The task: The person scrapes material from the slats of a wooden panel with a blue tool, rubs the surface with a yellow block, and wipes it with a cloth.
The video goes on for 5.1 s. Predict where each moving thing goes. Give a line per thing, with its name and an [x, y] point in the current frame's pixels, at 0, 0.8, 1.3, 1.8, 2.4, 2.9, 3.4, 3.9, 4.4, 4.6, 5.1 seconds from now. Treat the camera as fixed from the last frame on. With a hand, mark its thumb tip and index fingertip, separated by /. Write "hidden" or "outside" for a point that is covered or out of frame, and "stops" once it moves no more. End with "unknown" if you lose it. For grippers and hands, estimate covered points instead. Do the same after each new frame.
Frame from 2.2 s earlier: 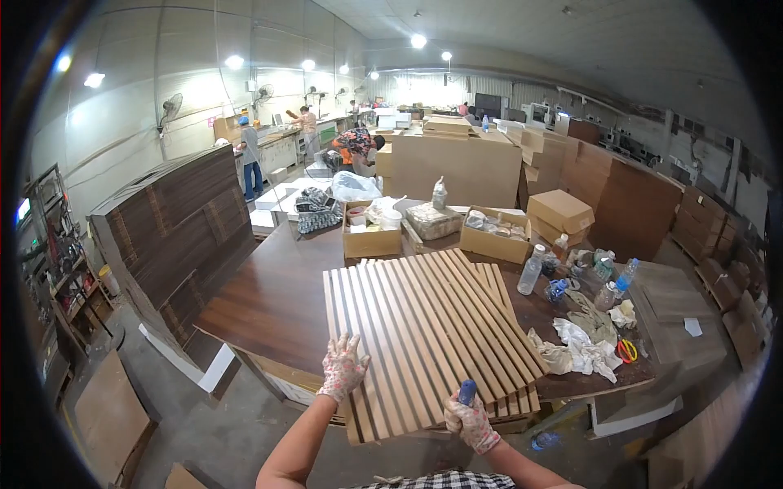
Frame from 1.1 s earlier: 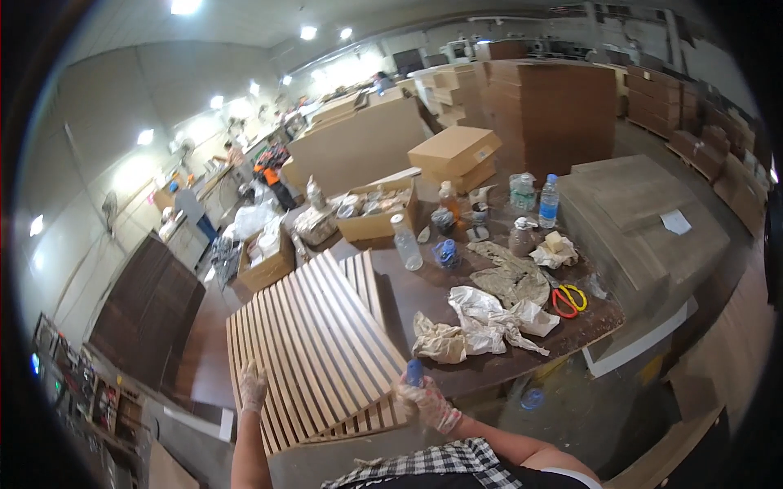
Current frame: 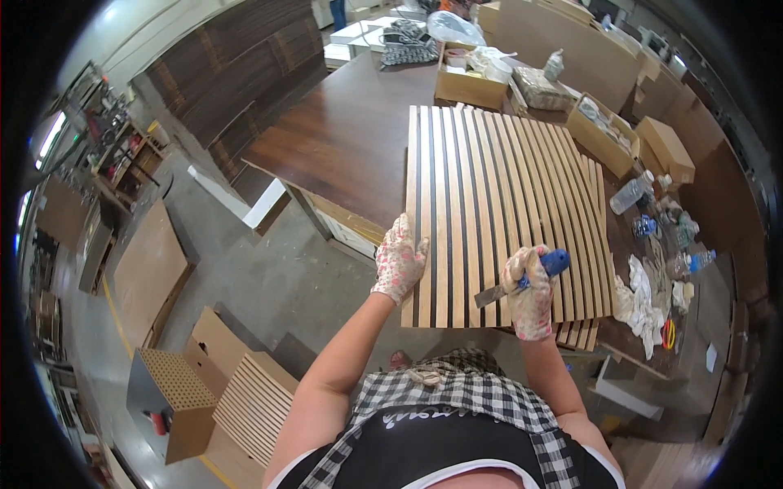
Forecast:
slatted wooden panel: [508, 208] [511, 219] [500, 200] [496, 194] [494, 190] [492, 194] [506, 208] [509, 209] [506, 210] [507, 211] [504, 202]
blue-handled scraper: [533, 274] [497, 171] [477, 103] [478, 98] [459, 104] [462, 107] [484, 243] [494, 307] [450, 259] [462, 286] [455, 154]
left hand: [422, 239]/[403, 215] [403, 214]/[390, 191] [414, 207]/[400, 185] [419, 206]/[403, 187] [421, 210]/[407, 190] [419, 204]/[405, 184] [421, 196]/[405, 181] [425, 191]/[411, 178] [427, 192]/[412, 176] [426, 193]/[412, 178] [425, 203]/[412, 185]
right hand: [533, 250]/[529, 260] [484, 156]/[489, 162] [467, 89]/[471, 96] [467, 82]/[472, 90] [451, 88]/[456, 95] [450, 91]/[457, 97] [476, 225]/[479, 233] [481, 291]/[482, 300] [428, 253]/[439, 243] [437, 273]/[447, 279] [435, 145]/[442, 156]

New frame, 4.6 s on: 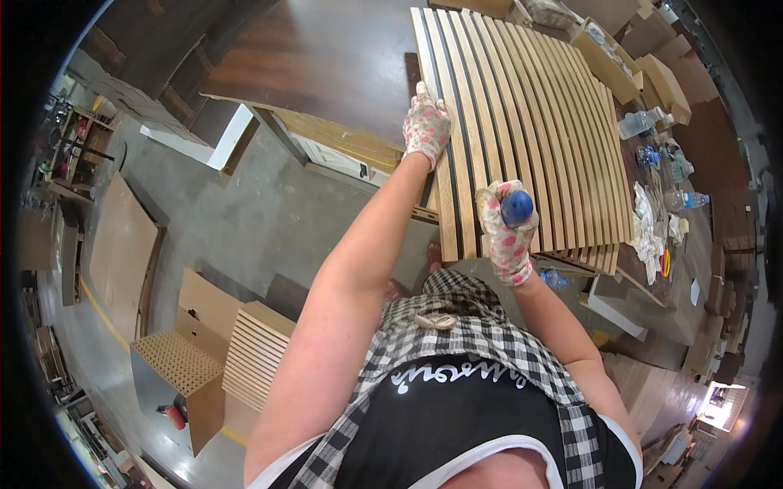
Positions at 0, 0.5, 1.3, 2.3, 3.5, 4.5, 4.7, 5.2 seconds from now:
slatted wooden panel: [532, 125] [529, 115] [516, 95] [514, 92] stops
blue-handled scraper: [513, 210] [478, 59] outside outside outside outside outside outside
left hand: [439, 101]/[418, 85] [438, 113]/[419, 93] [445, 122]/[422, 100] stops
right hand: [483, 196]/[494, 203] [453, 48]/[462, 60] outside outside outside outside outside outside

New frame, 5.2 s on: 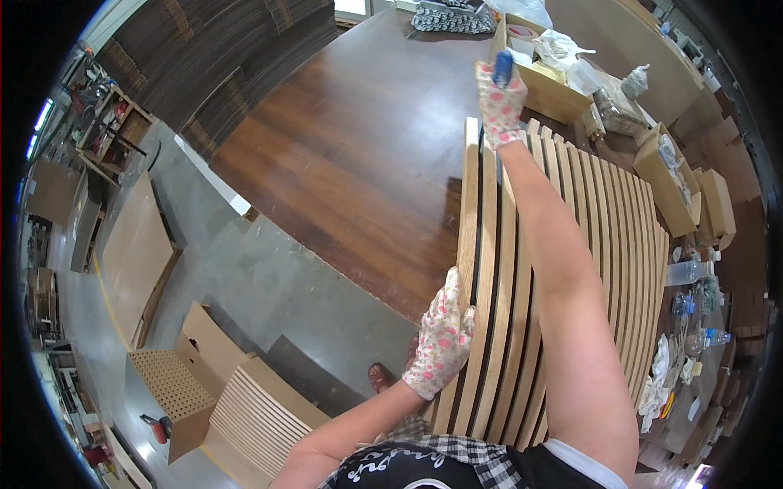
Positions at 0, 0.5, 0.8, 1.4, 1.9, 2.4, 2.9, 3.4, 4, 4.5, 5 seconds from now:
blue-handled scraper: [500, 78] [515, 102] [518, 91] [512, 115] [506, 74] [512, 100] [528, 82] [534, 99] [528, 93] [501, 79] [528, 91]
right hand: [477, 65]/[487, 74] [491, 84]/[498, 94] [494, 80]/[505, 85] [492, 100]/[498, 109] [482, 61]/[491, 76] [483, 83]/[494, 97] [509, 62]/[512, 67] [521, 77]/[529, 80] [509, 71]/[516, 74] [476, 66]/[489, 76] [504, 70]/[514, 75]

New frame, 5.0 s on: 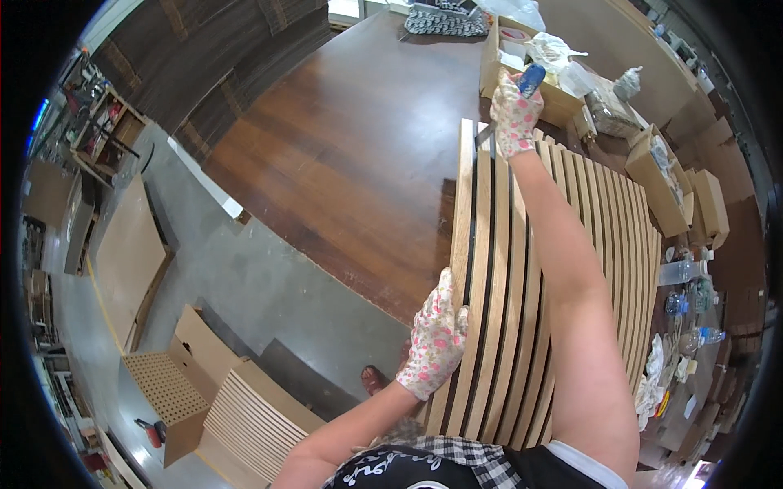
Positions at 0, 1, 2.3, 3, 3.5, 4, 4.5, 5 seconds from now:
slatted wooden panel: [553, 281] [546, 274] [549, 281] [551, 279] [547, 280] [556, 298] [562, 309] [560, 289]
blue-handled scraper: [520, 93] [497, 69] [516, 111] [500, 104] [501, 117] [534, 226] [537, 279] [519, 111]
left hand: [464, 311]/[445, 273] [474, 307]/[452, 272] [468, 309]/[448, 272] [467, 305]/[448, 268] [469, 303]/[451, 265] [455, 312]/[444, 276] [444, 324]/[436, 287] [439, 330]/[431, 294]
right hand: [496, 73]/[505, 78] [474, 61]/[483, 72] [487, 91]/[498, 98] [477, 86]/[483, 97] [473, 106]/[482, 110] [519, 199]/[527, 204] [529, 251]/[538, 258] [504, 87]/[508, 95]

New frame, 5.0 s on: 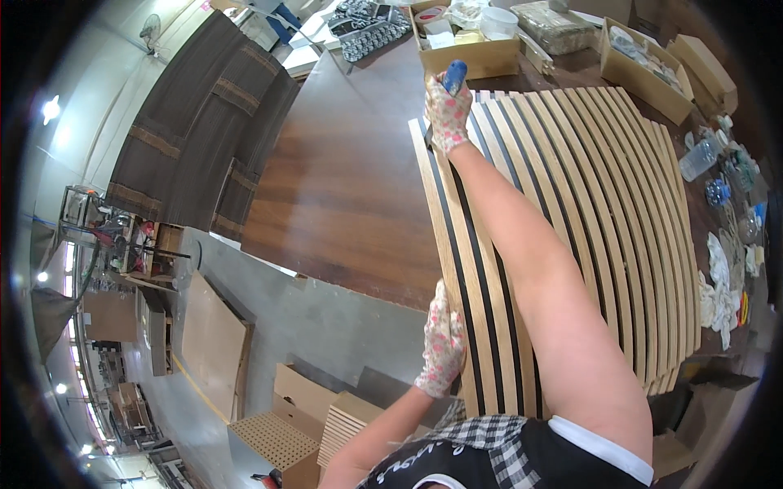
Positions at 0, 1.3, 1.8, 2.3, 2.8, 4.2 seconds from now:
slatted wooden panel: [563, 232] [569, 262] [576, 277] [581, 274] [574, 255] [529, 239]
blue-handled scraper: [450, 88] [505, 421] [522, 464] outside [680, 423] [711, 292]
left hand: [457, 311]/[442, 282] [459, 293]/[446, 265] [456, 282]/[444, 255] [457, 276]/[448, 250] [439, 280]/[435, 257] [406, 281]/[403, 279]
right hand: [424, 76]/[432, 80] [530, 338]/[538, 339] [517, 388]/[530, 386] [546, 441]/[553, 439] [678, 357]/[666, 349] [688, 296]/[698, 275]

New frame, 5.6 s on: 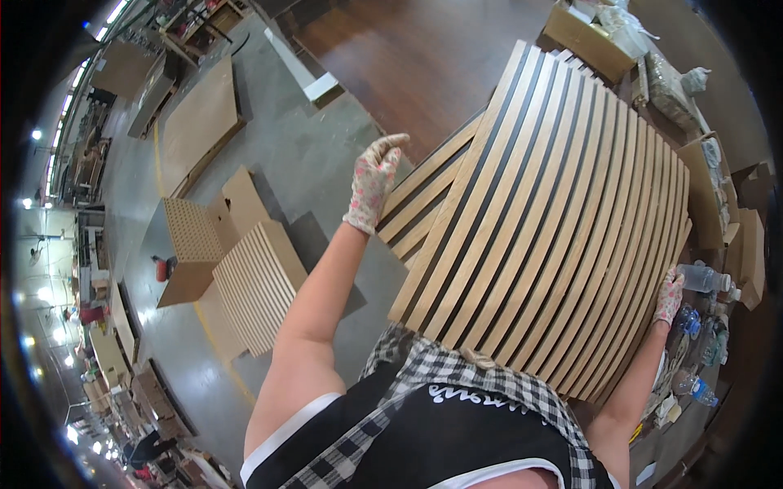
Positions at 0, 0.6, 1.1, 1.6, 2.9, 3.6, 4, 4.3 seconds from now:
slatted wooden panel: [569, 226] [564, 226] [600, 230] [706, 172] [687, 84] [681, 100] [659, 70] [656, 76]
left hand: [396, 150]/[406, 139] [390, 151]/[400, 144] [473, 109]/[479, 111] outside outside outside outside outside
right hand: [674, 267]/[675, 272] [678, 267]/[668, 265] [703, 296]/[691, 285] unknown

